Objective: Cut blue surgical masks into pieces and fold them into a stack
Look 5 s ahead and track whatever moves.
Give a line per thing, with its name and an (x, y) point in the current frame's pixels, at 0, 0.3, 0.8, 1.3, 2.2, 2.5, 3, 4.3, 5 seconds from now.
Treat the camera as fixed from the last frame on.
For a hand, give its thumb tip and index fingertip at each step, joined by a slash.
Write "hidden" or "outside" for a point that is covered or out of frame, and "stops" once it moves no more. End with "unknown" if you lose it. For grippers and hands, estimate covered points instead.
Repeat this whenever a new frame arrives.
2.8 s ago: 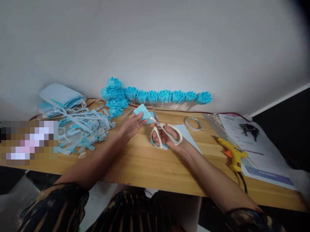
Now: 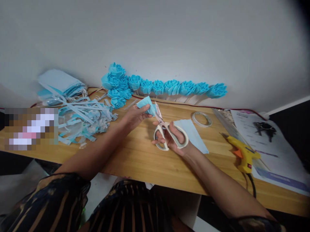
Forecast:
folded blue mask piece: (147, 106) (148, 108) (150, 109) (149, 109) (146, 107) (149, 110) (151, 111) (151, 112) (152, 116)
left hand: (152, 105)/(151, 105) (154, 108)/(153, 107) (155, 110)/(154, 109) (155, 110)/(153, 109) (151, 104)/(151, 106) (154, 108)/(154, 108) (157, 110)/(156, 110) (158, 110)/(155, 114) (159, 112)/(156, 116)
right hand: (171, 121)/(154, 125) (171, 121)/(155, 125) (172, 120)/(157, 125) (169, 121)/(155, 125) (170, 122)/(154, 126) (170, 122)/(154, 125) (171, 121)/(157, 125) (172, 122)/(156, 125) (170, 121)/(162, 128)

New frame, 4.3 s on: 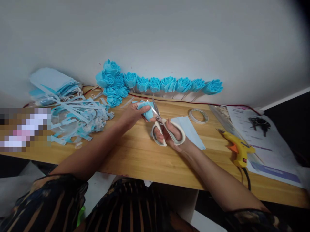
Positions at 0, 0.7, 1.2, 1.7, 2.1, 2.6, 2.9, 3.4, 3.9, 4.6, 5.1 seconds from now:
white-handled scissors: (163, 125) (163, 125) (159, 126) (190, 125) (207, 124) (208, 130) (208, 135) stops
folded blue mask piece: (147, 110) (148, 113) (149, 114) (148, 112) (151, 109) (157, 117) (157, 115) (159, 119) (163, 119) (160, 115) (158, 115)
left hand: (153, 107)/(151, 111) (155, 110)/(152, 114) (154, 112)/(153, 116) (152, 108)/(152, 112) (151, 105)/(151, 104) (160, 118)/(162, 103) (158, 115)/(158, 105) (160, 116)/(156, 115) (161, 119)/(155, 125) (158, 112)/(155, 115) (159, 113)/(154, 115)
right hand: (167, 119)/(152, 122) (166, 118)/(158, 125) (164, 118)/(156, 126) unknown

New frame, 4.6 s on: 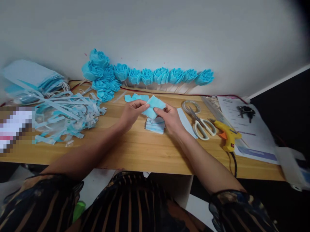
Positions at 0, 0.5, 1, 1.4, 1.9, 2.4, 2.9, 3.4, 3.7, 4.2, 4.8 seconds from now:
left hand: (152, 105)/(148, 108) (152, 106)/(147, 108) (149, 105)/(147, 105) (146, 108)/(149, 110) (153, 107)/(148, 109) (150, 105)/(148, 108) (150, 107)/(150, 104) (150, 104)/(143, 109) (151, 105)/(147, 112) (148, 103)/(143, 110) (155, 108)/(150, 113)
right hand: (153, 108)/(155, 110) (154, 108)/(158, 112) (157, 107)/(156, 106) (158, 104)/(152, 104) (153, 109)/(154, 113) (154, 108)/(154, 110) (157, 104)/(159, 112) (157, 104)/(154, 113) (154, 108)/(155, 112) stops

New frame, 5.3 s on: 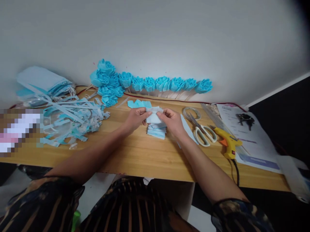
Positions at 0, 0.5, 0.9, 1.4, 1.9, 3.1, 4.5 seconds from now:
folded blue mask piece: (155, 116) (155, 116) (150, 109) (154, 112) (153, 114) (162, 111) (160, 127)
small white mask piece: (155, 116) (155, 116) (167, 105) hidden hidden hidden hidden
left hand: (155, 113)/(150, 118) (156, 113)/(147, 118) (151, 107)/(144, 114) (154, 111)/(149, 113) (154, 111)/(147, 115) (156, 111)/(157, 115) unknown
right hand: (157, 113)/(158, 116) (159, 112)/(160, 118) (170, 105)/(168, 108) (157, 112)/(158, 116) (160, 109)/(157, 116) (162, 111)/(161, 110) (160, 122)/(160, 122)

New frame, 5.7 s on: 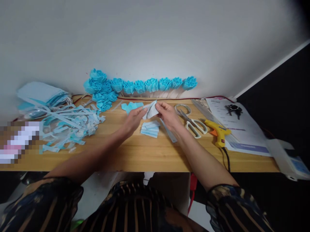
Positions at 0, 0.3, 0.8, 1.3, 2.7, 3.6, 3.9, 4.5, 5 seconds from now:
stack of cut mask pieces: (150, 130) (150, 130) (150, 130) (150, 130) (148, 130) (146, 123) (149, 121) (147, 122) (145, 117)
small white mask piece: (151, 110) (150, 111) (145, 121) (162, 109) hidden hidden hidden hidden hidden
left hand: (148, 108)/(152, 106) (142, 109)/(144, 108) (147, 118)/(151, 116) (150, 132)/(154, 129) (156, 152)/(156, 138) (148, 126)/(149, 109) (142, 121)/(147, 109) (146, 123)/(147, 118) (145, 118)/(142, 118)
right hand: (155, 103)/(155, 106) (155, 109)/(156, 108) (146, 117)/(144, 117) (165, 106)/(167, 106) (151, 127)/(151, 129) (148, 124)/(150, 120) (150, 125)/(149, 118) (149, 124)/(151, 123) (144, 115)/(148, 117)

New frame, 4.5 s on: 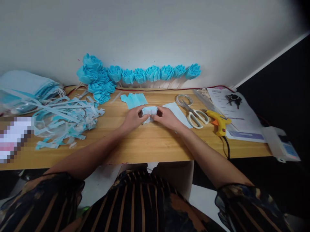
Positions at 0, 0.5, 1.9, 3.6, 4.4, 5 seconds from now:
stack of cut mask pieces: (150, 113) (147, 108) (149, 110) (148, 113) (149, 123) (149, 123)
left hand: (149, 115)/(149, 110) (148, 110)/(144, 110) (143, 105)/(146, 109) unknown
right hand: (152, 116)/(154, 115) (147, 106)/(151, 109) (150, 108)/(152, 113) (152, 111)/(147, 107) (162, 106)/(159, 107) (176, 107)/(175, 108)

